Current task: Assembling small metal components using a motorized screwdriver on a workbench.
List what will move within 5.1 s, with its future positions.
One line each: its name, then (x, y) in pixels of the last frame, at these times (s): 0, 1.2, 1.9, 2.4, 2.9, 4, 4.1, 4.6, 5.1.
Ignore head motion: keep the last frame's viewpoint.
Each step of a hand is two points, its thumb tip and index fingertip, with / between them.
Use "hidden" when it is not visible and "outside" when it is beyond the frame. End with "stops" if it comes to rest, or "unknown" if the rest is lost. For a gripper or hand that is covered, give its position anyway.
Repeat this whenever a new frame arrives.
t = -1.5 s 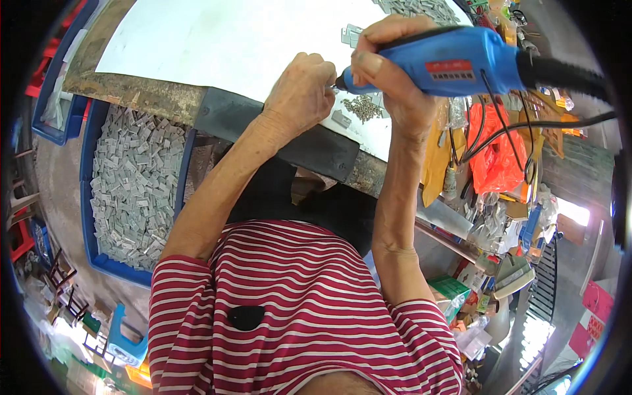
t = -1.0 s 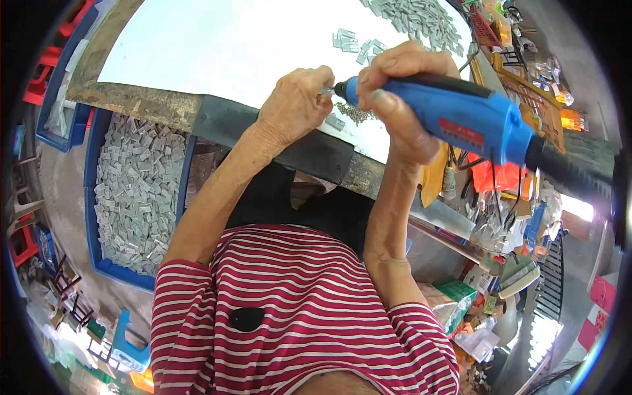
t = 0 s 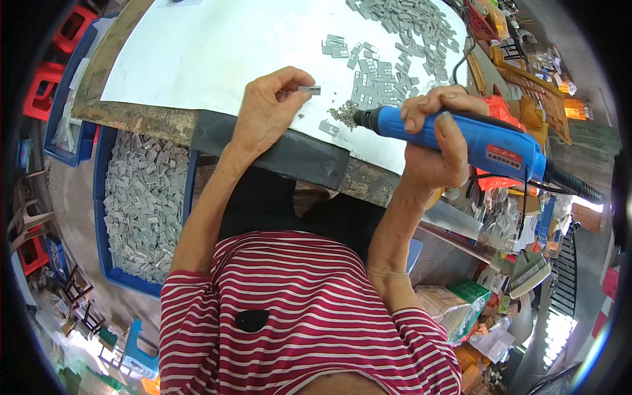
blue electric screwdriver: (464, 140) (463, 125) (463, 147) (464, 144) hidden (468, 152) (475, 154) (484, 167) (478, 163)
bunch of grey metal plates: (335, 46) (335, 46) (335, 46) (335, 46) (335, 46) (335, 46) (335, 46) (333, 57) (332, 69)
left hand: (306, 95)/(309, 86) (280, 125)/(281, 105) (339, 118)/(333, 109) (336, 119)/(331, 111) (334, 119)/(332, 111) (337, 128)/(337, 121) (335, 127)/(339, 118) (356, 55)/(366, 45) (339, 80)/(349, 66)
right hand: (444, 120)/(457, 93) (456, 99)/(466, 77) (465, 129)/(479, 102) (459, 126)/(477, 100) unknown

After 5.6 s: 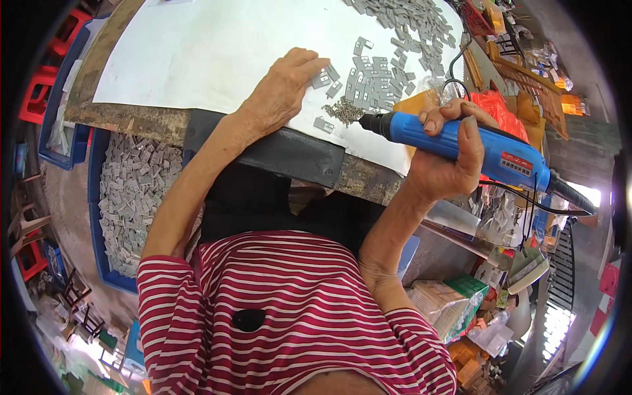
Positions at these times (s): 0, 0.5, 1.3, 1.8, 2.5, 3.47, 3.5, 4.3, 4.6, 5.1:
blue electric screwdriver: (469, 147) (465, 140) (465, 139) (436, 87) (420, 74) (406, 65) (406, 65) (382, 33) (389, 34) (385, 39)
small grey metal plate: (334, 89) (329, 93) (323, 100) stops
left hand: (307, 81)/(328, 63) (333, 94)/(335, 82) (312, 100)/(312, 91) (311, 106)/(314, 96) (314, 101)/(314, 92) stops
right hand: (467, 125)/(475, 103) (461, 115)/(469, 97) (463, 117)/(467, 93) (404, 56)/(414, 42) (381, 41)/(391, 35) (362, 36)/(375, 31) (361, 37)/(374, 31) (306, 38)/(326, 21) (332, 41)/(330, 32) (318, 54)/(321, 45)

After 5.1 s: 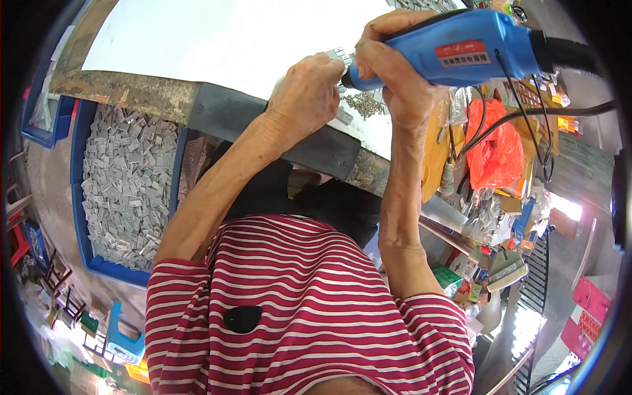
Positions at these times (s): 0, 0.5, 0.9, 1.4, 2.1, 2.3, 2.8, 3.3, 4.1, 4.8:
blue electric screwdriver: (444, 51) (463, 116) (494, 190) (488, 166) (455, 121) (460, 128) (485, 163) stops
small grey metal plate: (341, 88) (337, 85) (322, 90) (291, 66) hidden hidden hidden hidden hidden hidden
left hand: (330, 87)/(331, 80) (332, 85)/(330, 77) (336, 86)/(334, 78) (280, 72)/(283, 55) (102, 172)/(99, 163) (143, 131)/(142, 117) (345, 101)/(342, 87) (346, 100)/(345, 96) (346, 103)/(346, 100) (344, 106)/(345, 104)
right hand: (369, 46)/(375, 37) (385, 91)/(413, 61) (463, 179)/(491, 132) (469, 138)/(494, 121) (422, 90)/(439, 70) (438, 101)/(449, 78) (490, 148)/(509, 125) (490, 156)/(502, 123) (486, 151)/(497, 120) (479, 140)/(492, 119)

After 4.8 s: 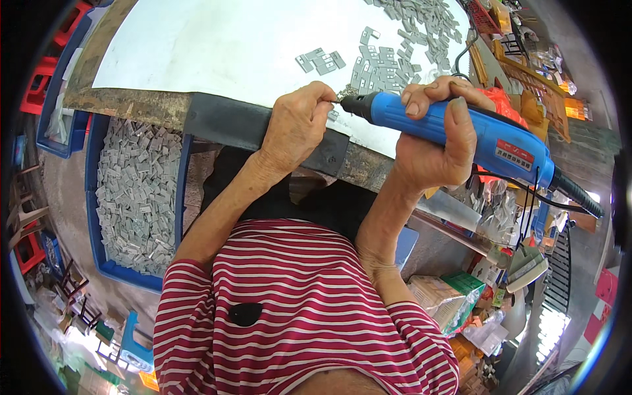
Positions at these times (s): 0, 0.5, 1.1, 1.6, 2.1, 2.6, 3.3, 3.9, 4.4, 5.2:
right hand: (454, 106)/(465, 83) (460, 110)/(465, 81) (459, 110)/(472, 88) (464, 116)/(465, 84) unknown

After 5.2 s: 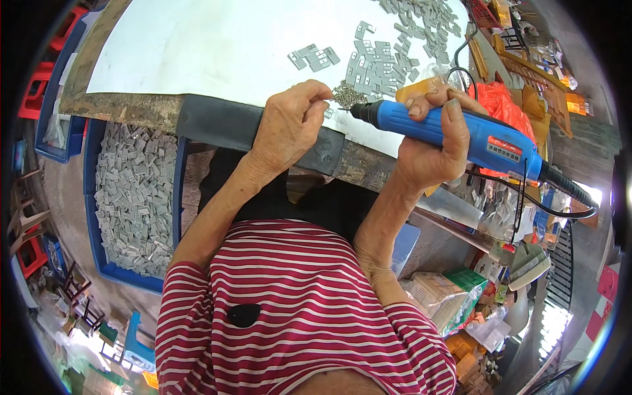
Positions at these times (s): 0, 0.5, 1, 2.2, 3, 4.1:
blue electric screwdriver: (460, 133) (460, 135) (461, 130) (465, 137) (454, 81) (407, 20)
left hand: (325, 103)/(328, 95) (321, 105)/(324, 98) (322, 103)/(326, 97) (315, 73)/(324, 63) (309, 82)/(313, 74) (312, 83)/(316, 76)
right hand: (451, 109)/(462, 88) (453, 108)/(464, 93) (454, 102)/(464, 86) (462, 113)/(465, 91) (432, 43)/(438, 31) (352, 1)/outside

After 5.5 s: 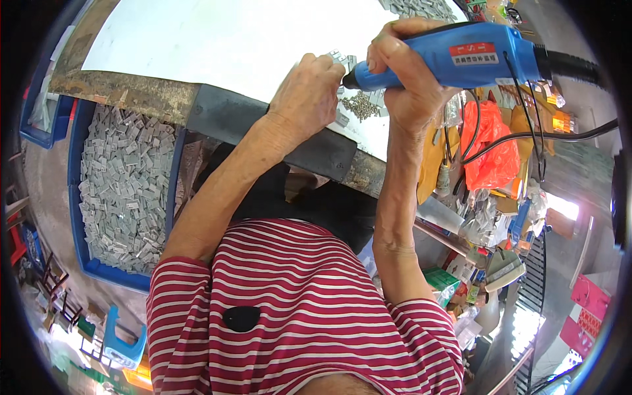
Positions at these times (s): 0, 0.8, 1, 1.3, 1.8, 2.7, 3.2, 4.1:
blue electric screwdriver: (449, 57) (449, 76) (451, 102) (479, 126) (497, 171) (457, 125) (456, 118) (479, 146)
left hand: (332, 86)/(335, 82) (333, 90)/(332, 85) (331, 92)/(328, 86) (341, 93)/(336, 84) (338, 91)/(332, 86) (109, 169)/(108, 163) (157, 126)/(153, 111) (337, 100)/(330, 93)
right hand: (383, 42)/(387, 41) (380, 70)/(397, 44) (375, 91)/(398, 59) (429, 114)/(448, 73) (473, 180)/(492, 127) (431, 105)/(441, 76) (437, 90)/(450, 71) (485, 138)/(492, 107)

